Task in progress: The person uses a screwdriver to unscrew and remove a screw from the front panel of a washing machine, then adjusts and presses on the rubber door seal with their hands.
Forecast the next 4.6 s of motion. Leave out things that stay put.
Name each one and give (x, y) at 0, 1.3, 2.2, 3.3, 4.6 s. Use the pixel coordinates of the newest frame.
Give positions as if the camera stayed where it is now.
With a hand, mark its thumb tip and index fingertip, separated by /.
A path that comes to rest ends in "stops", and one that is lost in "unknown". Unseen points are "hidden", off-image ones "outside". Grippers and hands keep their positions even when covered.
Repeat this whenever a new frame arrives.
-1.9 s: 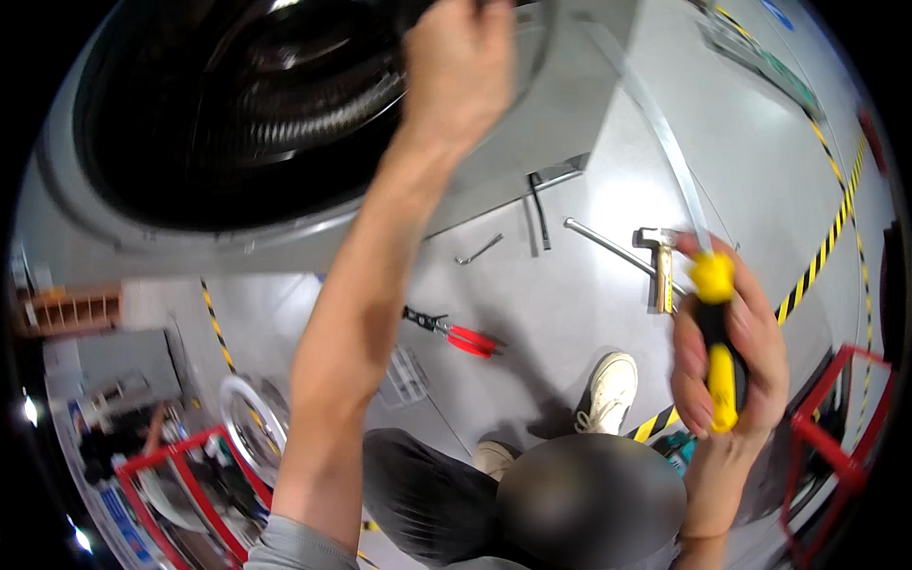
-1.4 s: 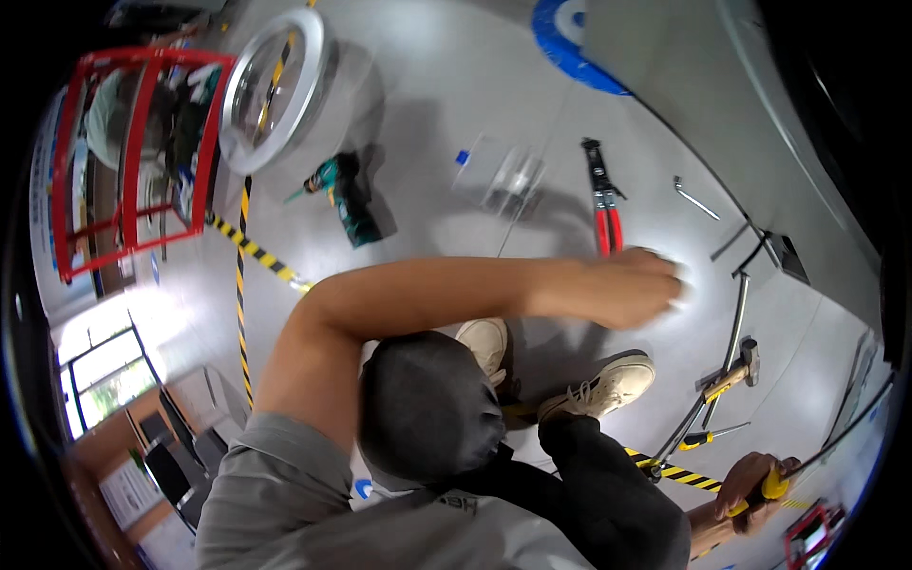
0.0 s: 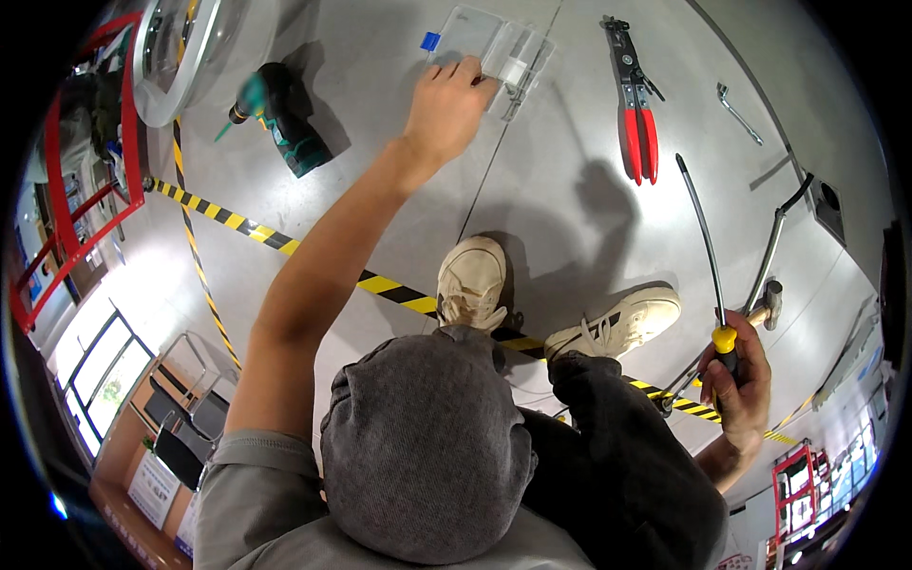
long screwdriver with yellow and black handle: (724, 336) (707, 327) (721, 342) (831, 422) (837, 409)
left hand: (481, 94)/(486, 89) (601, 116)/(611, 121) (703, 91)/(713, 107) unknown
right hand: (708, 366)/(722, 313) (691, 361)/(703, 310) (700, 368)/(724, 319) (819, 437)/(838, 411) (827, 426)/(842, 398)

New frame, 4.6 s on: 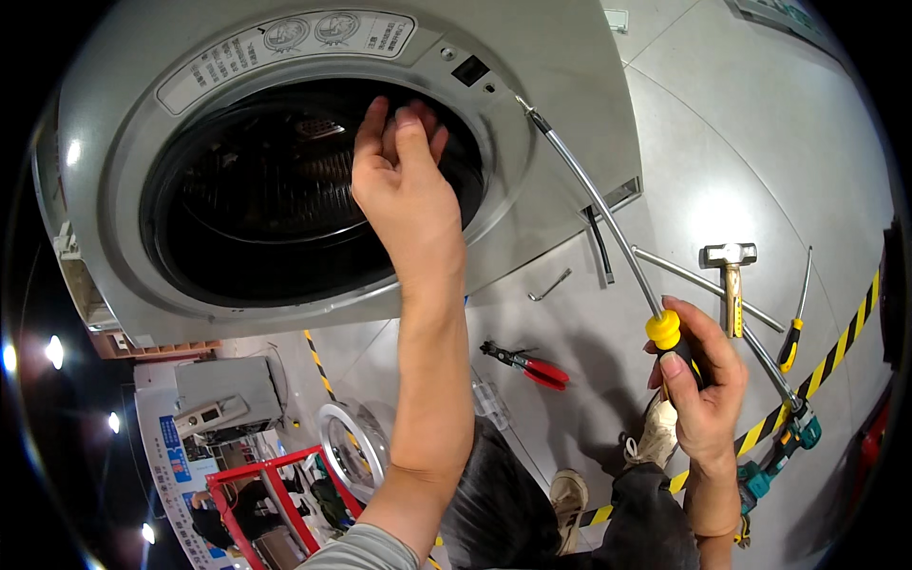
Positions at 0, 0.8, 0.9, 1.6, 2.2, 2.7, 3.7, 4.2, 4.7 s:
long screwdriver with yellow and black handle: (663, 328) (660, 313) (653, 305) (645, 293) (646, 294) (646, 292) (662, 302) (622, 308) (635, 296)
small silver screw: (522, 103) (523, 92) (517, 91) (504, 85) (504, 85) (503, 85) (499, 87) (483, 95) (489, 91)
black rubber door seal ring: (311, 192) (332, 183) (328, 187) (327, 177) (329, 176) (326, 176) (314, 179) (280, 203) (280, 210)
left hand: (397, 111)/(394, 95) (443, 82)/(454, 84) (440, 85)/(450, 89) (442, 81)/(452, 89) (444, 80)/(454, 81) (445, 83)/(454, 83) (451, 81)/(456, 70) (464, 74)/(466, 78) (464, 75)/(470, 78)
right hand: (666, 357)/(669, 302) (659, 345)/(667, 293) (651, 339)/(657, 290) (644, 325)/(650, 277) (644, 325)/(650, 277) (643, 322)/(648, 274) (702, 284)/(629, 274) (638, 258)/(603, 268) (583, 216)/(616, 241)

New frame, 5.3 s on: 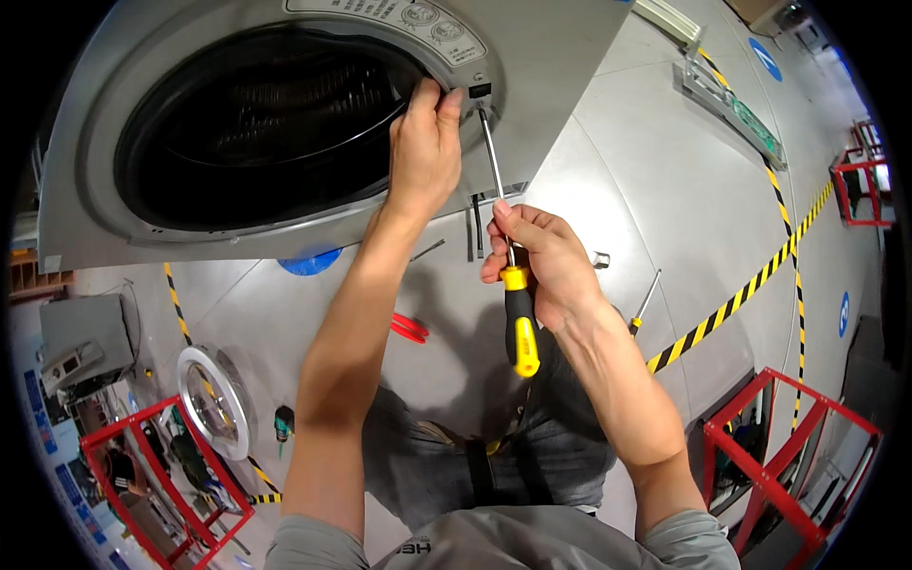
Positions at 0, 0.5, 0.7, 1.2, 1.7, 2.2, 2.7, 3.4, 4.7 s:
long screwdriver with yellow and black handle: (514, 276) (529, 280) (531, 281) (523, 283) (520, 281) (526, 280) (531, 278) (534, 275) (526, 272)
left hand: (458, 89)/(452, 89) (447, 92)/(445, 93) (453, 94)/(450, 91) (479, 237)/(461, 226) (548, 332)/(540, 311) (556, 334)/(550, 316) (560, 320)/(553, 307) (556, 347)/(554, 307) (546, 308)/(549, 290)
right hand: (498, 199)/(497, 228) (506, 188)/(498, 213) (503, 179)/(501, 207) (505, 172)/(485, 198) (492, 160)/(476, 182) (496, 146)/(473, 173) (490, 135)/(474, 161) (491, 130)/(466, 147) (495, 135)/(466, 141)

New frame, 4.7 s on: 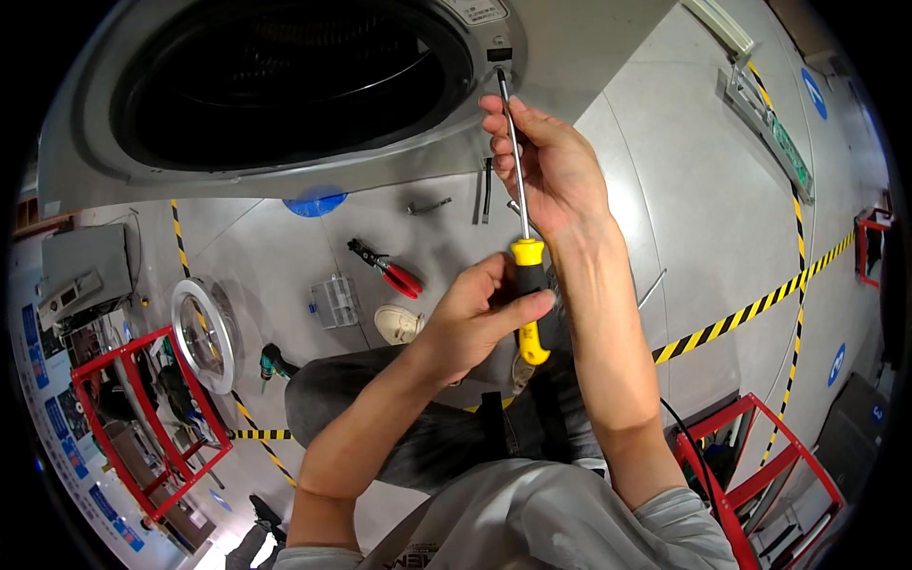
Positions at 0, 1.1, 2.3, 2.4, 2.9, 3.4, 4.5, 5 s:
long screwdriver with yellow and black handle: (527, 251) (537, 249) (527, 250) (529, 248) (491, 292) (490, 296) (481, 295) (481, 295)
small silver screw: (499, 70) (517, 72) (513, 71) (515, 69) (516, 73) hidden hidden hidden
black rubber door seal ring: (292, 80) (292, 80) (292, 80) (292, 80) (292, 80) (301, 76) (271, 86) (286, 84)
left hand: (540, 291)/(548, 272) (564, 292)/(548, 272) (556, 275)/(536, 268) (565, 274)/(529, 269) (492, 311)/(474, 294) (489, 300)/(486, 297) (348, 5)/(346, 3) (334, 25)/(334, 35)
right hand: (520, 102)/(487, 104) (525, 105)/(495, 116) (522, 94)/(503, 116) (525, 96)/(505, 114) (524, 189)/(528, 186) (469, 74)/(484, 45) (411, 48)/(399, 2) (375, 96)/(372, 15)

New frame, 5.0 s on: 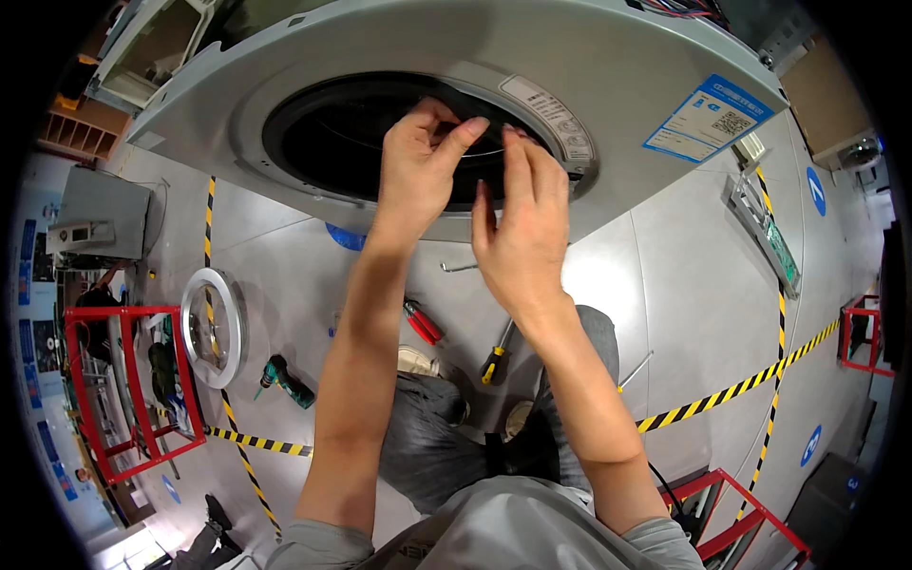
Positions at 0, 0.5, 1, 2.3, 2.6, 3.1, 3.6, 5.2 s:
left hand: (478, 121)/(471, 125) (493, 120)/(505, 115) (496, 122)/(511, 107) (507, 113)/(502, 122) (505, 109)/(493, 126) (510, 97)/(493, 137) (522, 120)/(518, 119) (529, 139)/(523, 138)
right hand: (493, 184)/(512, 130) (515, 129)/(521, 103) (511, 136)/(513, 112) (518, 121)/(526, 107) (531, 122)/(527, 108) (538, 123)/(544, 122) (541, 126)/(546, 122) (559, 156)/(562, 146)

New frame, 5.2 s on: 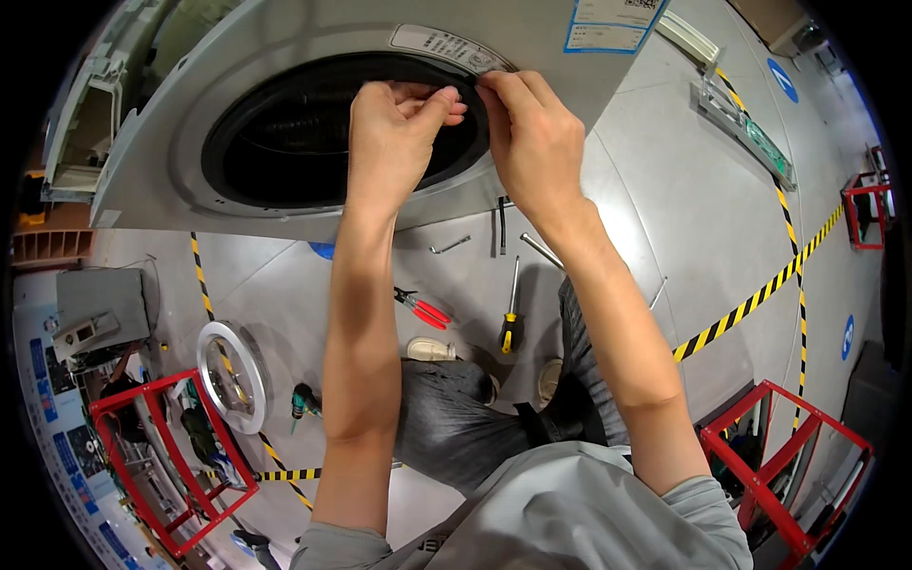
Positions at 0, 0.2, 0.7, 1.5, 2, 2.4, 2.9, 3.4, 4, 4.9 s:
left hand: (454, 90)/(451, 92) (454, 96)/(457, 92) (462, 87)/(461, 85) (452, 92)/(459, 83) (448, 84)/(450, 89) (474, 104)/(464, 107) (457, 97)/(463, 101) (463, 99)/(457, 106) (466, 109)/(464, 113) (475, 120)/(461, 118)
right hand: (491, 97)/(490, 86) (493, 102)/(489, 92) (472, 89)/(492, 95) (476, 96)/(476, 88) (474, 79)/(490, 82) (495, 95)/(507, 100) (477, 95)/(490, 94) (495, 95)/(509, 101) (496, 110)/(501, 108) (504, 114)/(510, 118)

